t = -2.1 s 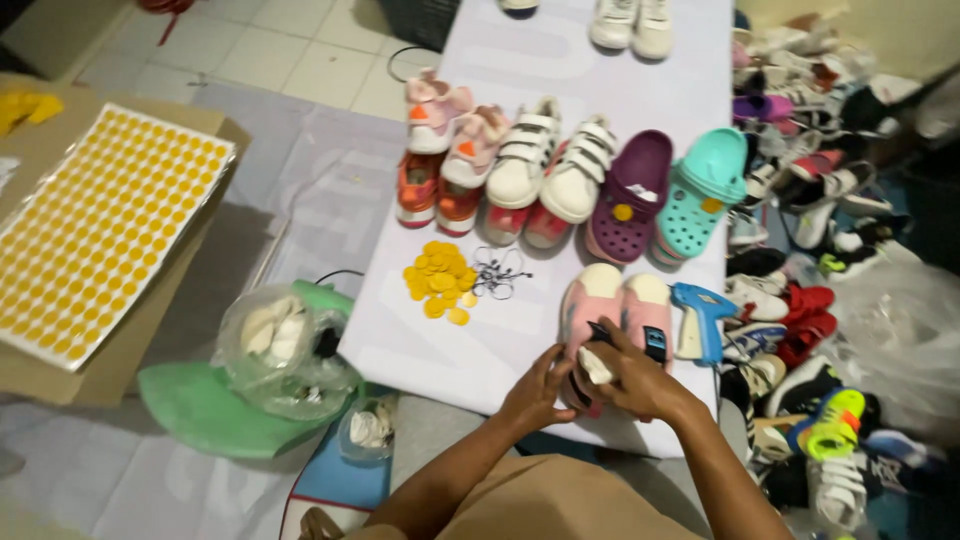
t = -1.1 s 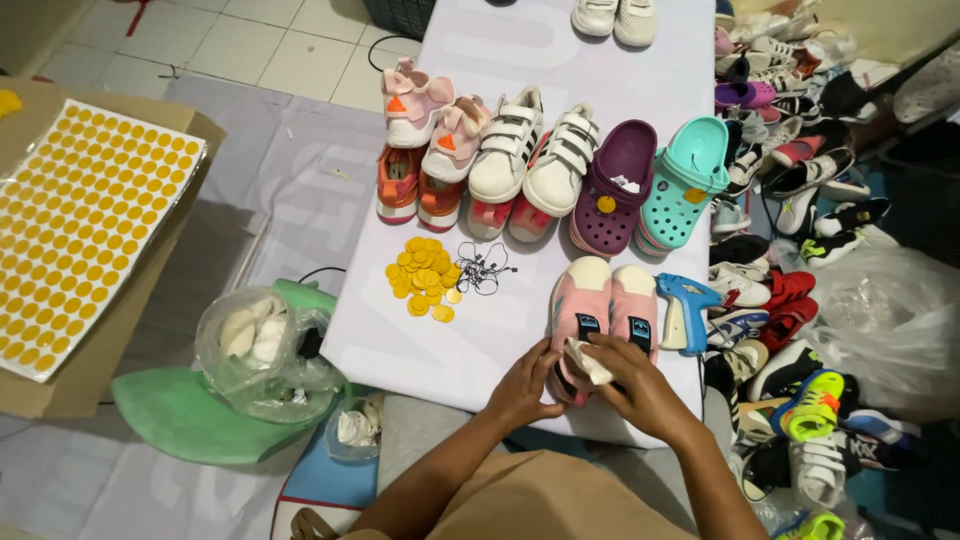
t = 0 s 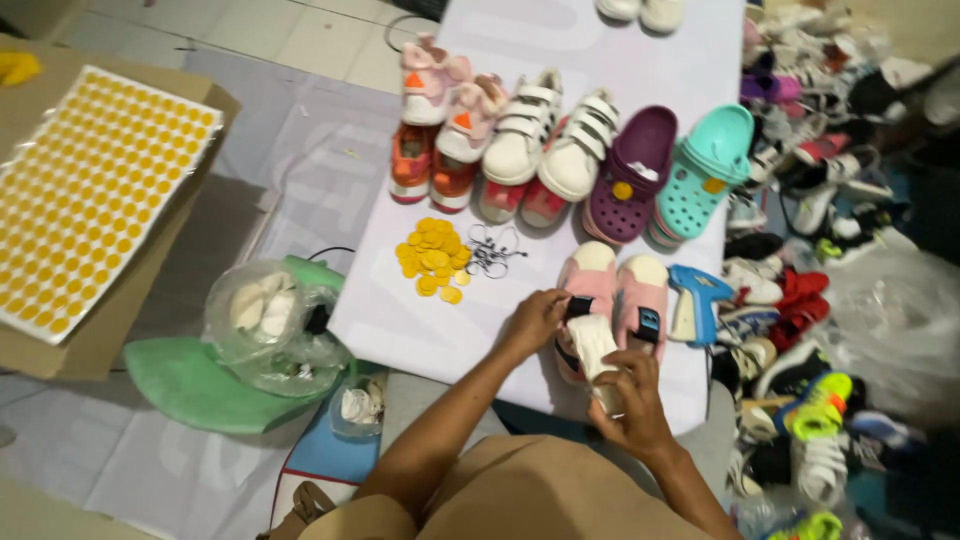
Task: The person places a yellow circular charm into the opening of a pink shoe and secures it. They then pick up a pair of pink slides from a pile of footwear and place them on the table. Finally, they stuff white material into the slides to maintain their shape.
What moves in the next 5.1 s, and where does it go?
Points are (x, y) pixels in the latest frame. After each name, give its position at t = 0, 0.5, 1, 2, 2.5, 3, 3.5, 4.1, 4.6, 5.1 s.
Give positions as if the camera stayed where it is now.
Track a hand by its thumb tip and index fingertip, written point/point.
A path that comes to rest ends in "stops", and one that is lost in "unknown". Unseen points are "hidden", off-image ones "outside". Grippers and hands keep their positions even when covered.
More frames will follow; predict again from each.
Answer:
crumpled white stuffing wad: (595, 351) (624, 336) (544, 363) (543, 376) (536, 408) (532, 393) (542, 377) (543, 403) (541, 380) (546, 382)
left hand: (561, 307)/(568, 299) (565, 279)/(579, 259) (549, 341)/(547, 320) (558, 363)/(556, 335) (551, 381)/(578, 365) (562, 367)/(562, 342) (572, 354)/(564, 326) (570, 383)/(605, 355) (558, 358)/(580, 322) (568, 346)/(573, 315)
right hand: (592, 396)/(596, 385) (620, 382)/(651, 368) (537, 386)/(591, 329) (545, 403)/(533, 392) (547, 446)/(509, 413) (514, 415)/(511, 401) (517, 402)/(526, 366) (531, 439)/(512, 416) (518, 411)/(519, 391) (533, 414)/(520, 398)

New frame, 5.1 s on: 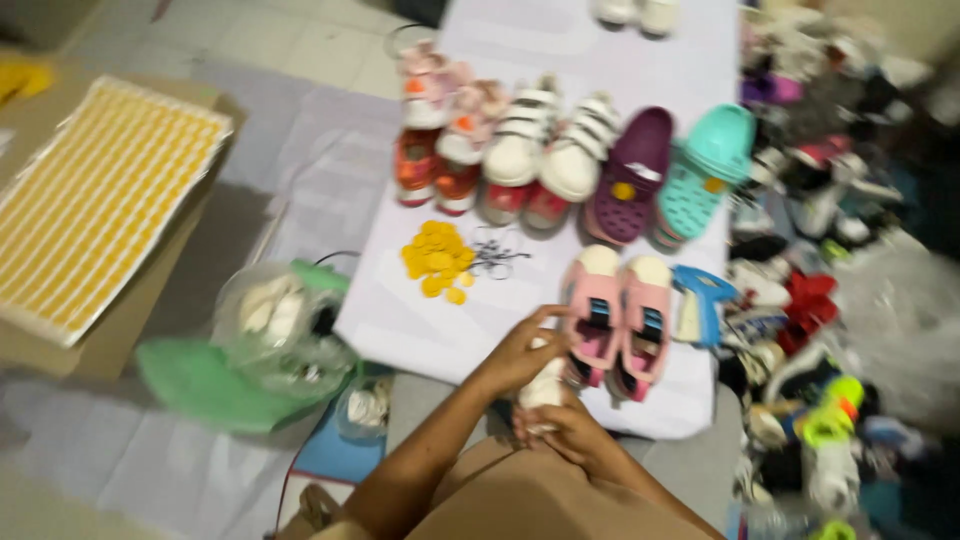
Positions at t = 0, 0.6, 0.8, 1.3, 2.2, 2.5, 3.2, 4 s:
crumpled white stuffing wad: (543, 382) (554, 409) (560, 394) (529, 363) (535, 321) (518, 323) stops
left hand: (564, 346)/(569, 315) (611, 385)/(634, 373) (606, 358)/(617, 344) (560, 311)/(556, 305) (546, 326)/(543, 302) (593, 387)/(600, 351) (597, 383)/(599, 356) (596, 378)/(601, 356)
right hand: (530, 415)/(518, 399) (561, 442)/(542, 415) (547, 409)/(546, 404) (560, 404)/(553, 353) (620, 363)/(622, 336) (607, 351)/(620, 328) (621, 327)/(627, 330) (619, 333)/(627, 327)

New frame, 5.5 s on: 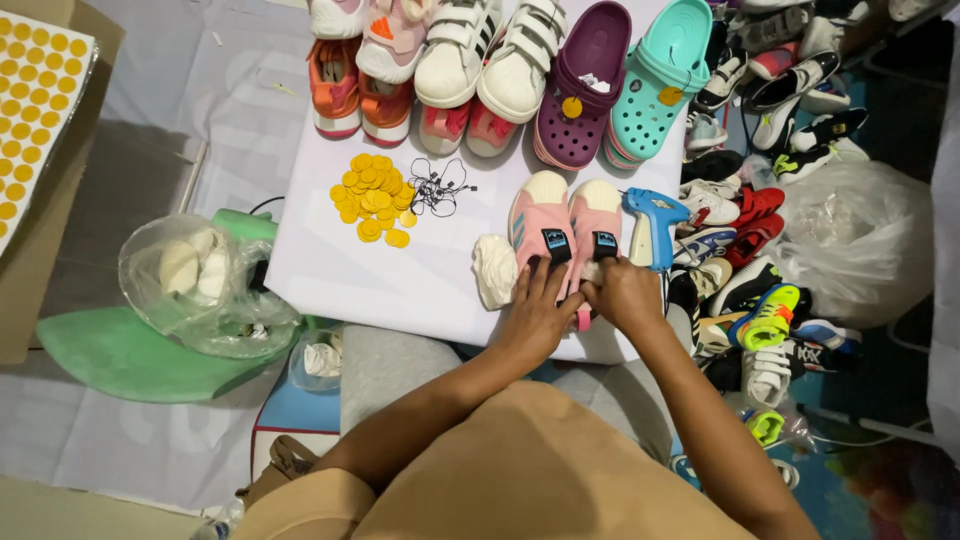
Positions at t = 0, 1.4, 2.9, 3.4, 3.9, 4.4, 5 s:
crumpled white stuffing wad: (591, 273) (604, 281) (600, 285) (609, 286) (696, 293) (471, 260) (326, 271)
left hand: (573, 317)/(576, 299) (583, 327)/(573, 247) (588, 360)/(584, 310) (586, 355)/(587, 308) (571, 302)/(577, 284) (490, 269)/(468, 255) (354, 280)/(309, 272)
right hand: (586, 284)/(611, 271) (632, 308)/(628, 305) (600, 314)/(605, 263) (615, 319)/(614, 292) (740, 358)/(752, 318) (522, 362)/(509, 322) (500, 324)/(493, 292)

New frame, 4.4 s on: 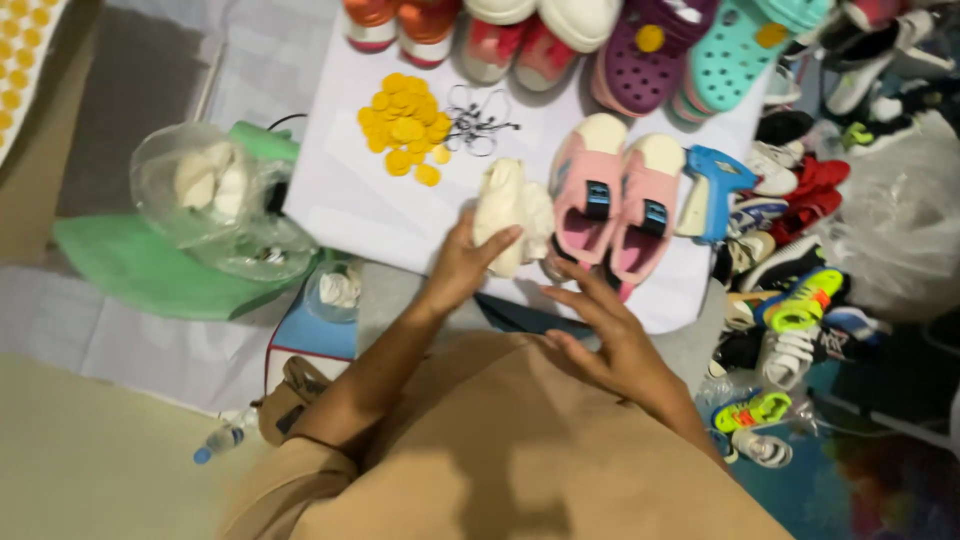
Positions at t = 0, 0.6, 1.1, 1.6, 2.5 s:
crumpled white stuffing wad: (537, 222) (521, 226) (528, 218) (520, 225) (507, 229)
crumpled white stuffing wad: (499, 214) (340, 210) stops
left hand: (519, 227)/(496, 208) (369, 223)/(322, 210) (372, 228)/(305, 190) (476, 252)/(471, 204) (508, 276)/(488, 228)
right hand: (548, 335)/(539, 291) (525, 288)/(522, 253) (531, 276)/(532, 232) (516, 296)/(516, 253) (519, 276)/(529, 240)

